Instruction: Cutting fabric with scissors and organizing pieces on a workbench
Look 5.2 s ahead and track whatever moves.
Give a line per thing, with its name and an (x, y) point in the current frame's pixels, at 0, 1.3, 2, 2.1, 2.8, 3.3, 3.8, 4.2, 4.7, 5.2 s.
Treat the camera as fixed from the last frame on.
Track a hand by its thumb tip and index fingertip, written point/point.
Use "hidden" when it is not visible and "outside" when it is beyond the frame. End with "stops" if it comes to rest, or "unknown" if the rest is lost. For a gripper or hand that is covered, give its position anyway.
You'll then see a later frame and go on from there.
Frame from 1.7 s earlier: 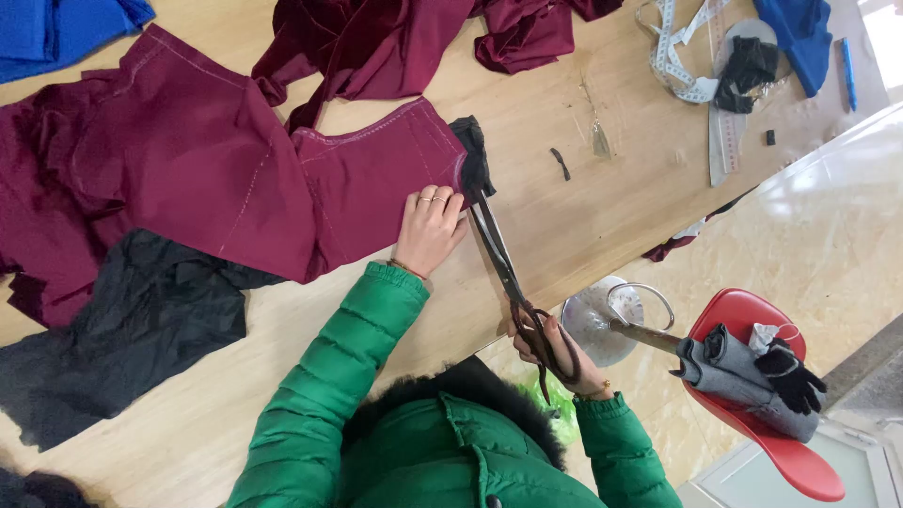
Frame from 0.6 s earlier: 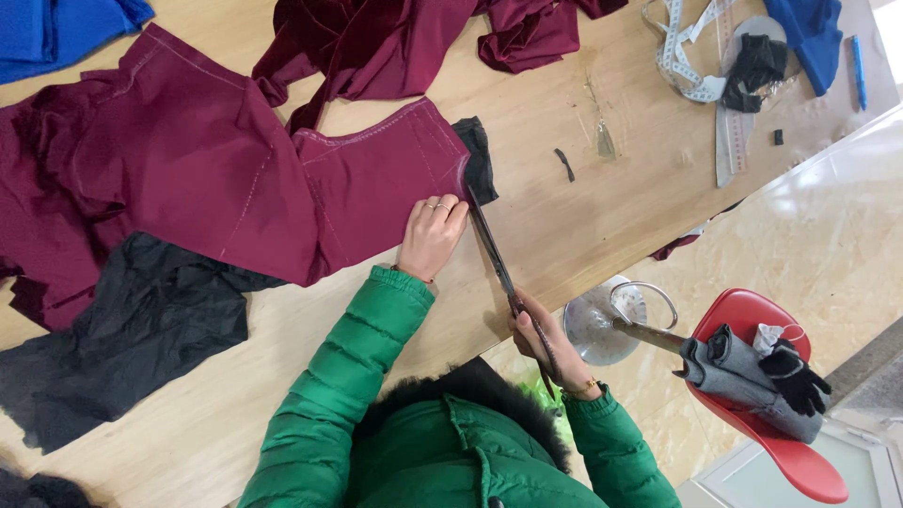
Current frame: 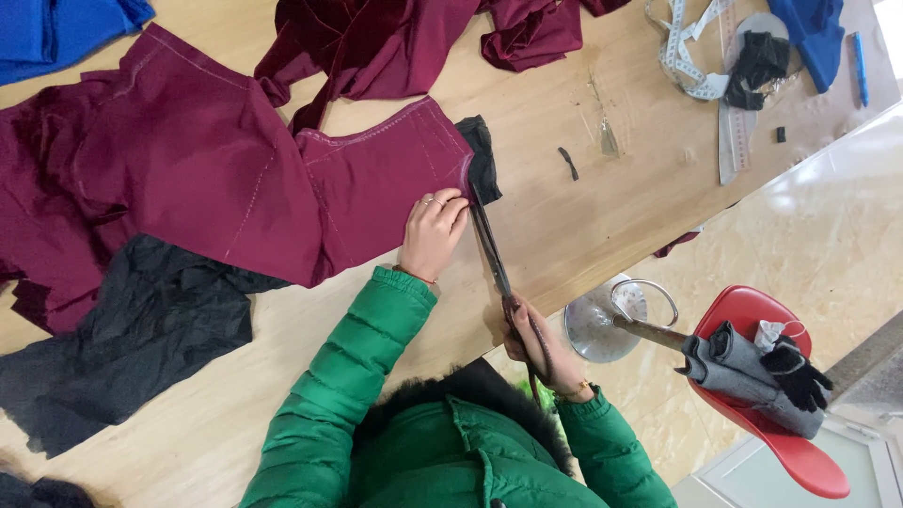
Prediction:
large tailor's scissors: (505, 289) (478, 283) (453, 273) (452, 272) (444, 268) (444, 263) (441, 258) (440, 248) (444, 253) (497, 251)
left hand: (465, 207)/(465, 204) (459, 204)/(459, 198) (456, 200)/(455, 195) (457, 200)/(456, 194) (456, 197)/(455, 193) (454, 195)/(453, 191) (453, 194)/(453, 190) (452, 192)/(452, 188) (452, 195)/(453, 191) (461, 204)/(459, 192)
right hand: (518, 306)/(490, 297) (481, 302)/(466, 285) (459, 284)/(436, 270) (457, 281)/(438, 268) (444, 279)/(429, 270) (445, 273)/(429, 262) (440, 269)/(424, 261) (439, 258)/(424, 254) (438, 268)/(422, 267) (510, 249)/(480, 291)

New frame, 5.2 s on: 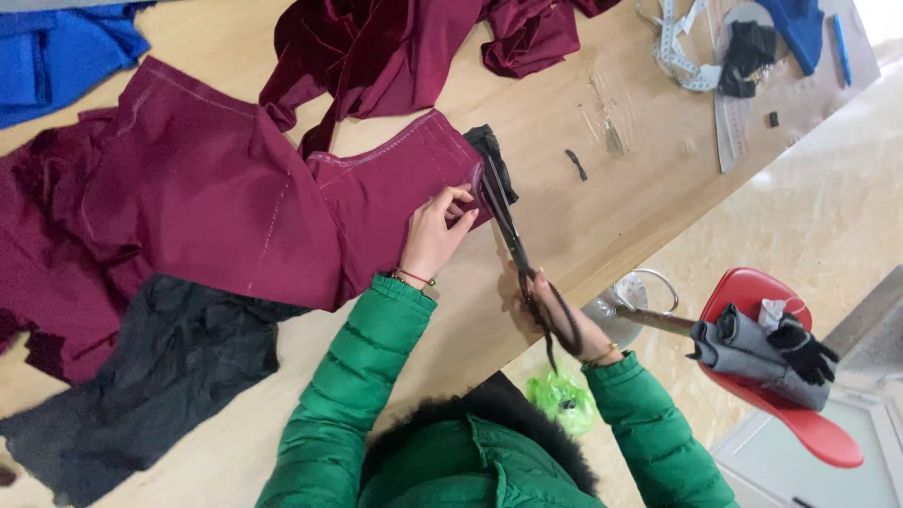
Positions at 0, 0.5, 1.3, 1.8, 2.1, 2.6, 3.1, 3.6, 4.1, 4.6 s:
large tailor's scissors: (519, 258) (544, 226) (547, 219) (545, 214) (543, 213) (554, 213) (546, 214) (550, 216) (547, 218) (588, 249)
chalk-marked burgundy fabric: (240, 198) (221, 205) (216, 214) (213, 208) (212, 211) (210, 209) (211, 210) (208, 209) (205, 207) (199, 205)
left hand: (473, 213)/(470, 201) (466, 208)/(465, 195) (465, 205)/(464, 193) (437, 152)/(434, 144) (430, 139)/(418, 119) (424, 147)/(424, 144) (425, 151)/(426, 149) (423, 154)/(425, 152) (420, 154)/(420, 151) (332, 204)/(332, 169)
right hand: (533, 255)/(504, 299) (558, 219)/(540, 268) (564, 222)/(538, 229) (565, 213)/(531, 223) (566, 212)/(532, 223) (572, 191)/(564, 258) (558, 222)/(537, 231) (563, 216)/(535, 233) (557, 220)/(534, 231) (613, 259)/(573, 262)

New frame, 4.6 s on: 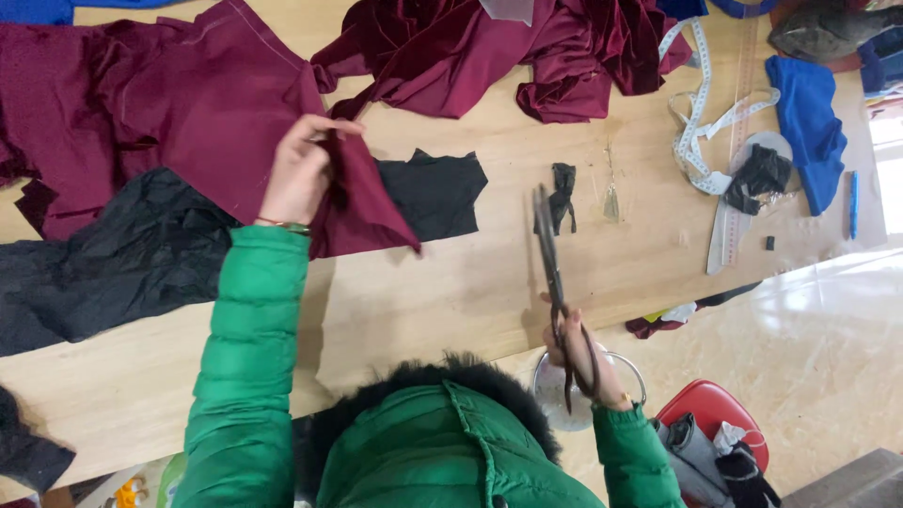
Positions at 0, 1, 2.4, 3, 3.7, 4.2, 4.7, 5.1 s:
large tailor's scissors: (555, 289) (434, 320) (403, 298) (402, 278) (396, 251) (396, 248) (402, 234) (407, 231)
left hand: (336, 159)/(346, 128) (405, 268)/(409, 244) (402, 275)/(405, 236) (391, 256)/(398, 221) (372, 236)/(389, 215) (367, 227)/(386, 218) stops
right hand: (573, 305)/(538, 298) (447, 339)/(422, 338) (404, 312)/(390, 304) (398, 289)/(379, 286) (393, 256)/(373, 248) (397, 256)/(376, 245) (403, 242)/(371, 239) (404, 239)/(371, 241)

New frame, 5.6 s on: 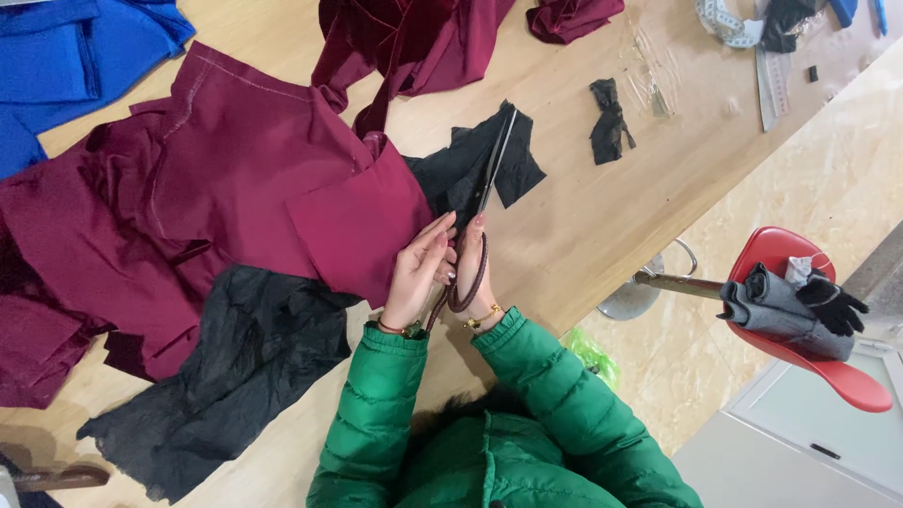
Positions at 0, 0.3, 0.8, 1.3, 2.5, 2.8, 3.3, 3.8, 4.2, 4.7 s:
large tailor's scissors: (478, 209) (477, 209) (552, 210) (618, 180) (626, 113) stops
chalk-marked burgundy fabric: (240, 183) (240, 183) (240, 183) (240, 183) (262, 187) (260, 191) (225, 221) (236, 226) stops
small curved black fabric piece: (521, 169) (521, 169) (521, 169) (521, 169) (534, 172) (529, 176) (547, 190) (456, 187) stops
left hand: (443, 230)/(450, 209) (445, 234)/(452, 213) (460, 245)/(462, 214) (510, 242)/(500, 206) (396, 278)/(380, 294) (401, 275)/(385, 283) (196, 361)/(162, 345) (465, 263)/(449, 246) (487, 266)/(468, 235) (479, 248)/(466, 228)
right hand: (480, 218)/(445, 238) (481, 215)/(448, 238) (553, 225)/(519, 222) (608, 216)/(625, 189) (527, 157)/(544, 119) (531, 143)/(536, 134) (549, 158)/(564, 134) (460, 175)/(461, 148) (466, 160)/(468, 135) (461, 161)/(462, 122)

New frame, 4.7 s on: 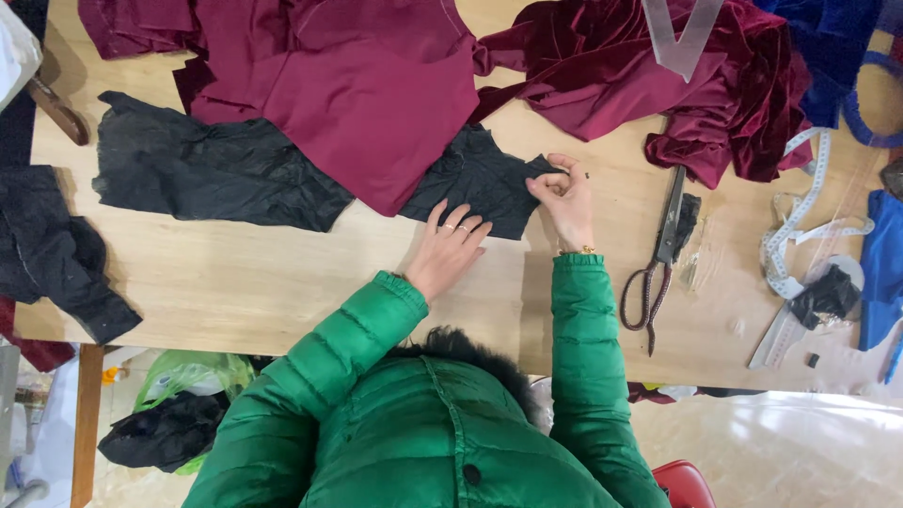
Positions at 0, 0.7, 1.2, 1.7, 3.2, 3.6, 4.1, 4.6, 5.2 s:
left hand: (484, 250)/(490, 224) (495, 225)/(494, 223) (492, 220)/(489, 223) (492, 226)/(487, 227) (517, 236)/(529, 193) (520, 243)/(532, 195) (520, 244)/(533, 198) (520, 249)/(536, 202) (469, 218)/(461, 207)
right hand: (526, 181)/(550, 157) (565, 177)/(568, 162) (558, 210)/(549, 191) (556, 212)/(549, 189) (549, 198)/(542, 198) (536, 208)/(541, 201) (540, 205)/(543, 196) (565, 205)/(565, 184) (532, 220)/(537, 190)

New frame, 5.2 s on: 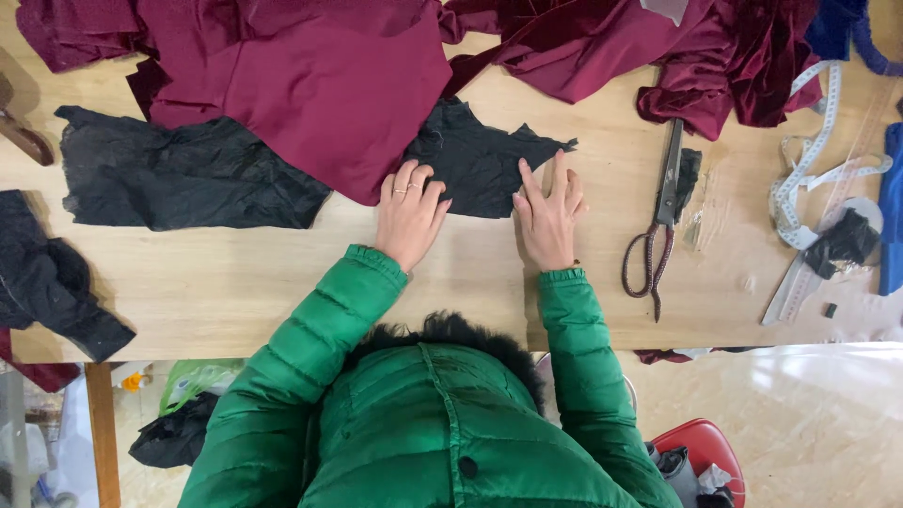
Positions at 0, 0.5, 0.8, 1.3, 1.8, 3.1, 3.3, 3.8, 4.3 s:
large tailor's scissors: (663, 217) (663, 217) (663, 217) (663, 217) (663, 217) (663, 217) (664, 219) (652, 236) (529, 296)
left hand: (451, 199)/(442, 188) (475, 183)/(459, 177) (475, 184)/(464, 181) (477, 179)/(464, 178) (473, 179)/(462, 172) (491, 228)/(487, 167) (488, 253)/(492, 197) (492, 243)/(497, 197) (501, 155)/(488, 142)
right hand: (517, 194)/(520, 162) (521, 221)/(528, 191) (506, 241)/(510, 212) (503, 243)/(508, 214) (503, 242)/(510, 212) (646, 245)/(674, 226) (644, 267)/(675, 251) (630, 275)/(666, 252) (523, 337)/(533, 306)

